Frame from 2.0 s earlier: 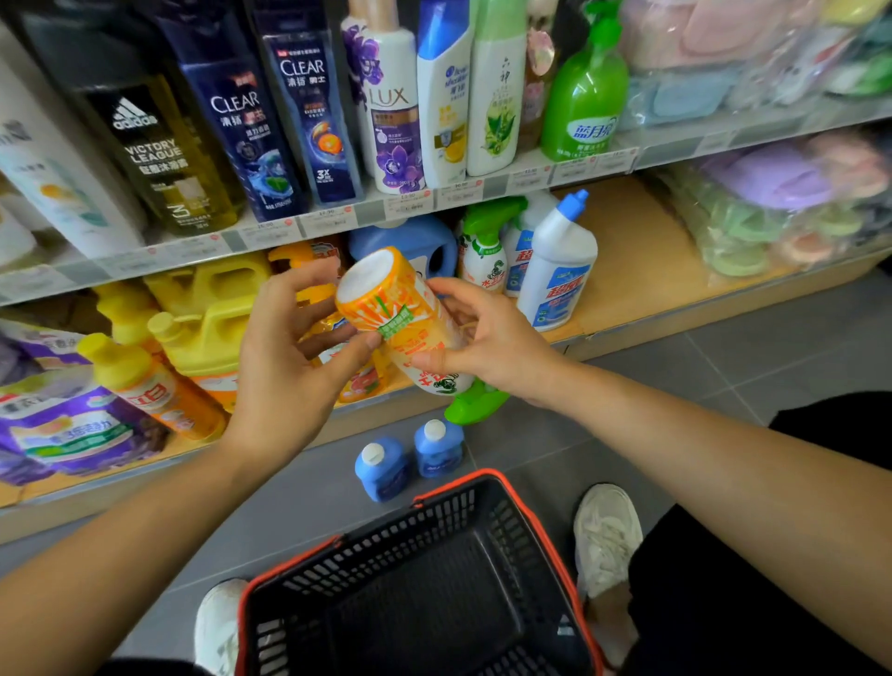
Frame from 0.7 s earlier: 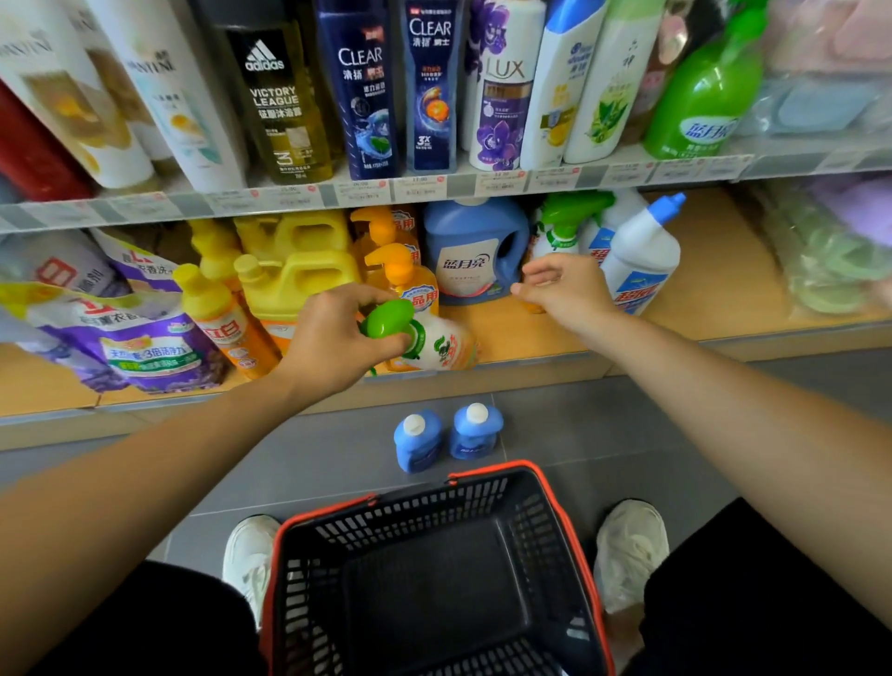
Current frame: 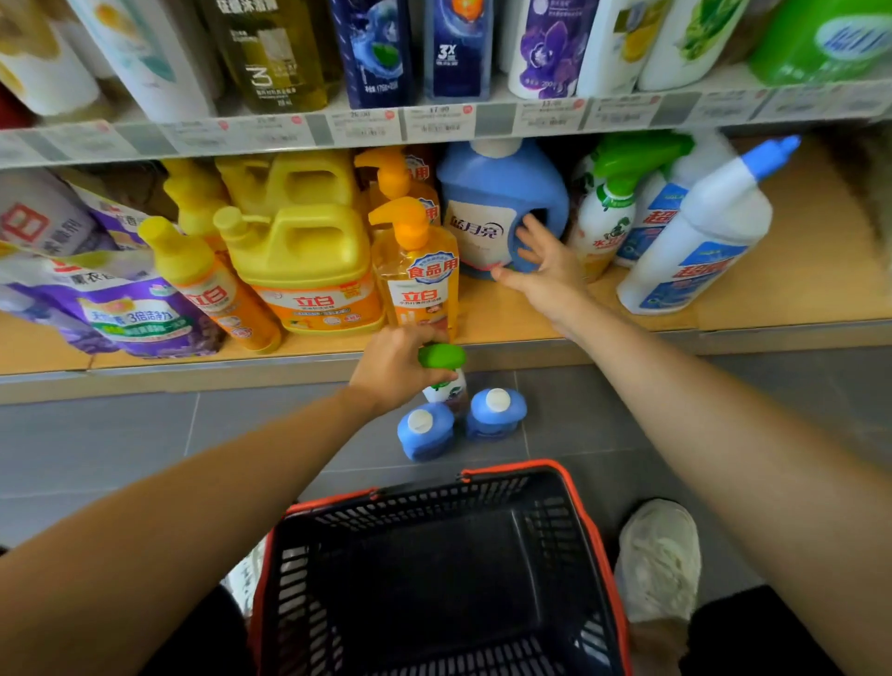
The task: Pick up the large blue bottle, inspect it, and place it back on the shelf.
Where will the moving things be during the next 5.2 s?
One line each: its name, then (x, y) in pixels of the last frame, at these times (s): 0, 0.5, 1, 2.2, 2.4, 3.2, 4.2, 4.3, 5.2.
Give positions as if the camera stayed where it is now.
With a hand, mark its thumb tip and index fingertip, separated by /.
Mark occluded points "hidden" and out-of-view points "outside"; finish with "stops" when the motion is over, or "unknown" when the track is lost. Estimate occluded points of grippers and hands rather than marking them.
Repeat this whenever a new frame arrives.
spray bottle with green trigger: (445, 376) (444, 382) (438, 400) stops
large blue detergent bottle: (499, 209) (493, 221) (502, 244) hidden hidden (630, 628) (581, 514) (582, 515) (747, 567)
left hand: (452, 376)/(446, 342) (449, 380)/(443, 349) (436, 354)/(439, 336) (425, 367)/(454, 308) (436, 350)/(450, 287) (414, 368)/(432, 319) (423, 325)/(415, 277) (443, 370)/(432, 310) (509, 409)/(509, 345)
right hand: (493, 274)/(515, 221) (513, 249)/(532, 234) (519, 253)/(538, 254) (540, 392)/(590, 355) (535, 373)/(592, 352) (555, 374)/(551, 350) (566, 343)/(569, 343) (569, 341)/(569, 337) (592, 323)/(589, 335)

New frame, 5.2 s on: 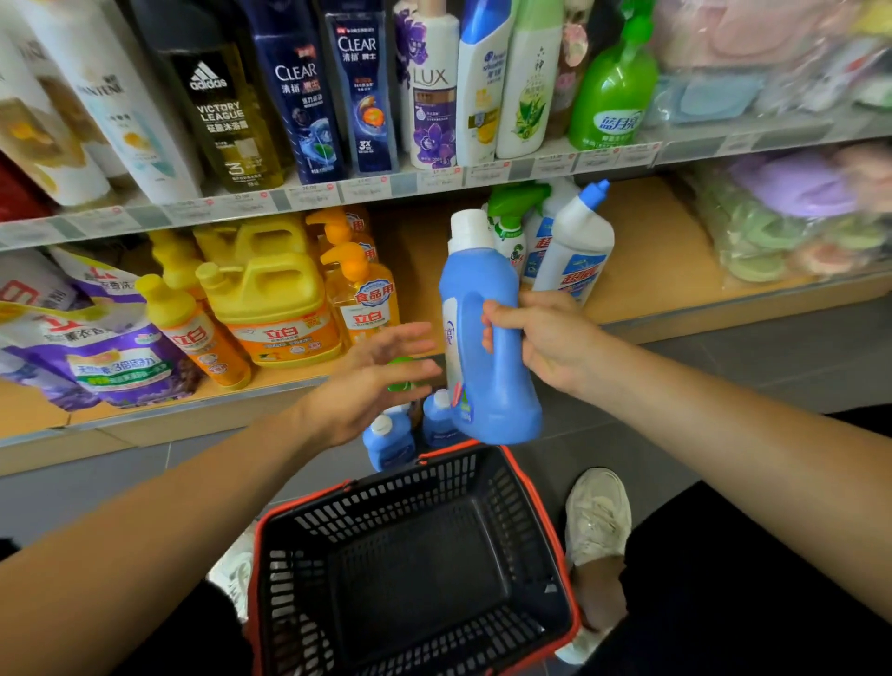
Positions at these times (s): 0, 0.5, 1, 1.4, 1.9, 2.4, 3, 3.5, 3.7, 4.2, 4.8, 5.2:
large blue detergent bottle: (486, 339) (446, 329) (446, 368) (433, 384) (436, 383) (438, 402) (463, 398) (467, 411) (470, 396) (490, 251) (459, 224) (429, 234)
left hand: (437, 375)/(435, 335) (457, 402)/(460, 370) (420, 379)/(428, 375) (440, 358)/(435, 359) (414, 394)/(419, 369) (446, 460)/(471, 398) (403, 392)/(408, 372) (403, 326)/(395, 315) (403, 337)/(405, 326) (453, 247)/(438, 220) (446, 247)/(428, 207) (364, 279)/(371, 245)
right hand: (483, 307)/(482, 315) (514, 257)/(500, 262) (521, 277)/(518, 269) (512, 278)/(513, 274) (513, 272)/(515, 268) (517, 284)/(520, 276) (501, 309)/(503, 296) (502, 366)/(495, 349) (504, 363)/(498, 347) (523, 316)/(525, 295) (479, 304)/(477, 257) (456, 280)/(468, 245)

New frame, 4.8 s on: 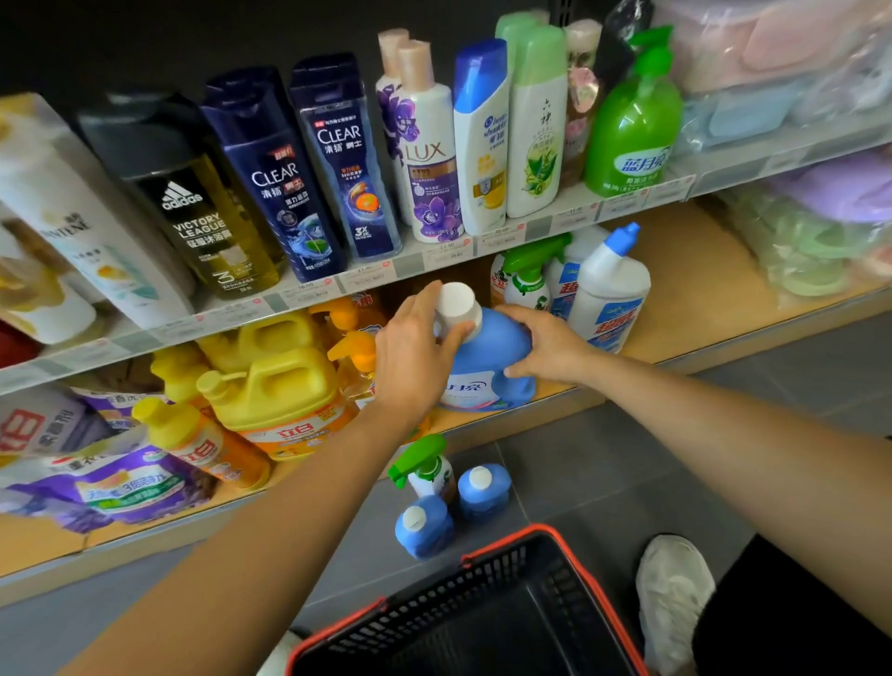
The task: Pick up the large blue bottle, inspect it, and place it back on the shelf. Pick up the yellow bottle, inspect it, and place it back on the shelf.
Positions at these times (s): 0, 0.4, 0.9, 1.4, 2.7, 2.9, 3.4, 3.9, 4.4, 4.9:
large blue detergent bottle: (484, 355) (447, 353) (419, 326) (413, 333) stops
yellow dish soap pump bottle: (362, 365) (362, 365) (325, 410) (337, 429) (404, 528) (406, 545) (383, 581) (373, 586) (413, 488) (423, 435)
left hand: (463, 324)/(438, 282) (377, 372)/(380, 333) (370, 359)/(364, 325) (372, 359)/(360, 336) (399, 435)/(420, 399) (398, 419)/(401, 353) (374, 371)/(384, 328) (377, 375)/(384, 336) (463, 496)/(450, 429) (408, 433)/(372, 375)
right hand: (508, 373)/(498, 318) (478, 351)/(487, 308) (452, 314)/(476, 284) (452, 420)/(445, 361) (463, 457)/(428, 361) (458, 451)/(430, 356) (462, 434)/(428, 366) (444, 419)/(428, 366) (461, 353)/(455, 320) (475, 330)/(479, 360)

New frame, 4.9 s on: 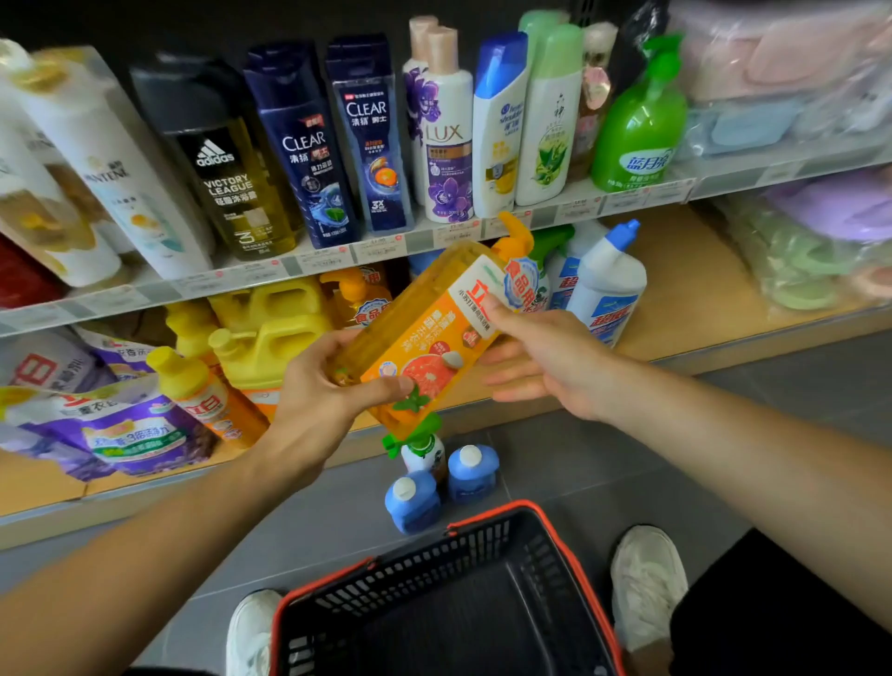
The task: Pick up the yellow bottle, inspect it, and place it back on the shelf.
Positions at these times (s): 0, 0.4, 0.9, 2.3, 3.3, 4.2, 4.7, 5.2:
yellow dish soap pump bottle: (435, 332) (445, 366) (452, 373) (456, 373) (465, 324) (274, 441) (315, 487) (330, 501)
yellow dish soap pump bottle: (362, 297) (362, 297) (362, 297) (362, 297) (362, 297) (362, 297) (354, 331) (358, 337)
left hand: (409, 388)/(378, 339) (429, 391)/(401, 325) (447, 387)/(429, 297) (386, 340)/(399, 301) (436, 436)/(438, 421) (296, 400)/(299, 377) (324, 475)/(324, 454) (316, 504)/(333, 469)
right hand: (477, 301)/(478, 333) (455, 395)/(452, 299) (464, 416)/(460, 330) (458, 395)/(464, 331) (481, 316)/(475, 306) (391, 359)/(400, 330) (350, 332)/(358, 266) (341, 322)/(349, 290)

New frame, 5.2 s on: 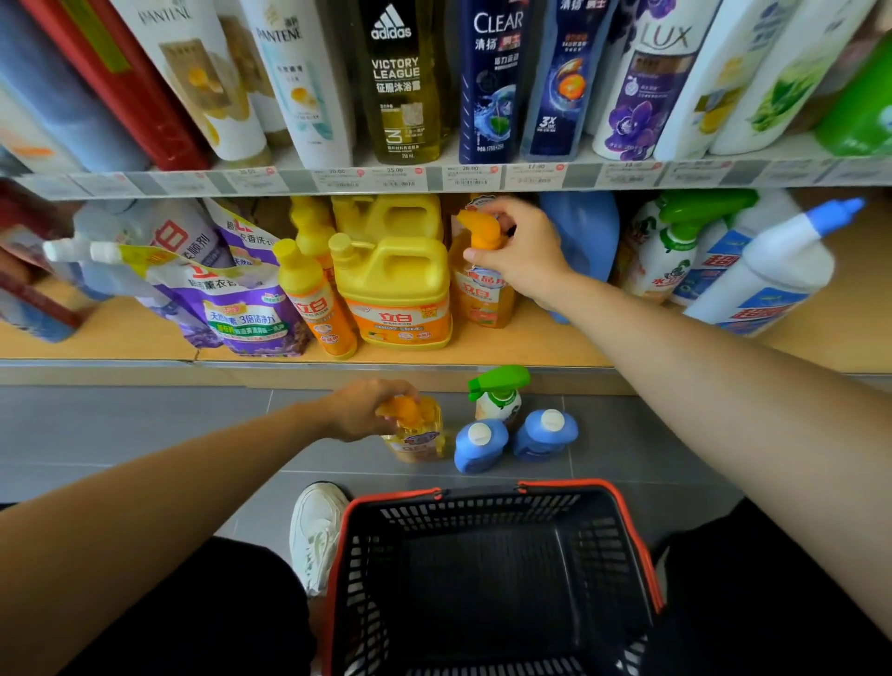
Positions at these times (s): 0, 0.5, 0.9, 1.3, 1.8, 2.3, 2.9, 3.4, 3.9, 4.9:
yellow dish soap pump bottle: (484, 272) (511, 288) (544, 335) (553, 359) (547, 396) (540, 385) (541, 387) (547, 376) (545, 332) (543, 388)
left hand: (397, 425)/(416, 396) (448, 362)/(445, 309) (542, 366)/(536, 266) (589, 388)/(556, 280) (558, 410)/(571, 328) (579, 412)/(559, 325) (573, 418)/(565, 318) (565, 381)/(556, 308) (542, 323)/(530, 275) (554, 443)/(564, 334)
right hand: (463, 252)/(478, 219) (503, 251)/(507, 228) (572, 276)/(566, 224) (598, 321)/(598, 265) (605, 327)/(595, 273) (604, 297)/(579, 260) (612, 327)/(607, 278) (607, 283)/(618, 261) (555, 431)/(554, 355) (575, 415)/(581, 310)

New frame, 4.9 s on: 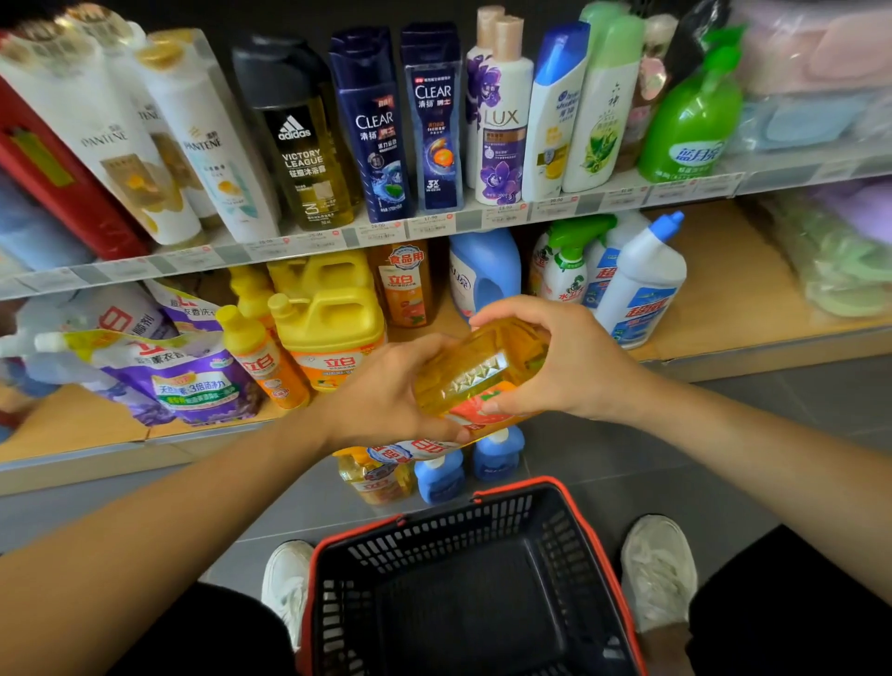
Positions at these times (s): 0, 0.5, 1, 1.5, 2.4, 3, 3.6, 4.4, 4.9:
yellow dish soap pump bottle: (453, 387) (438, 349) (438, 341) (457, 354) (465, 366) (445, 349) (449, 331) (527, 351) (517, 318)
left hand: (473, 434)/(471, 345) (454, 390)/(431, 320) (455, 387)/(427, 308) (461, 392)/(437, 318) (470, 405)/(450, 320) (455, 372)/(431, 311) (447, 330)/(437, 309) (474, 373)/(484, 357) (448, 339)/(451, 316)
right hand: (479, 404)/(468, 320) (504, 350)/(489, 311) (483, 360)/(466, 304) (492, 338)/(474, 289) (500, 332)/(509, 296) (522, 319)/(502, 328) (500, 469)/(490, 454) (530, 271)/(544, 305) (510, 272)/(517, 288)

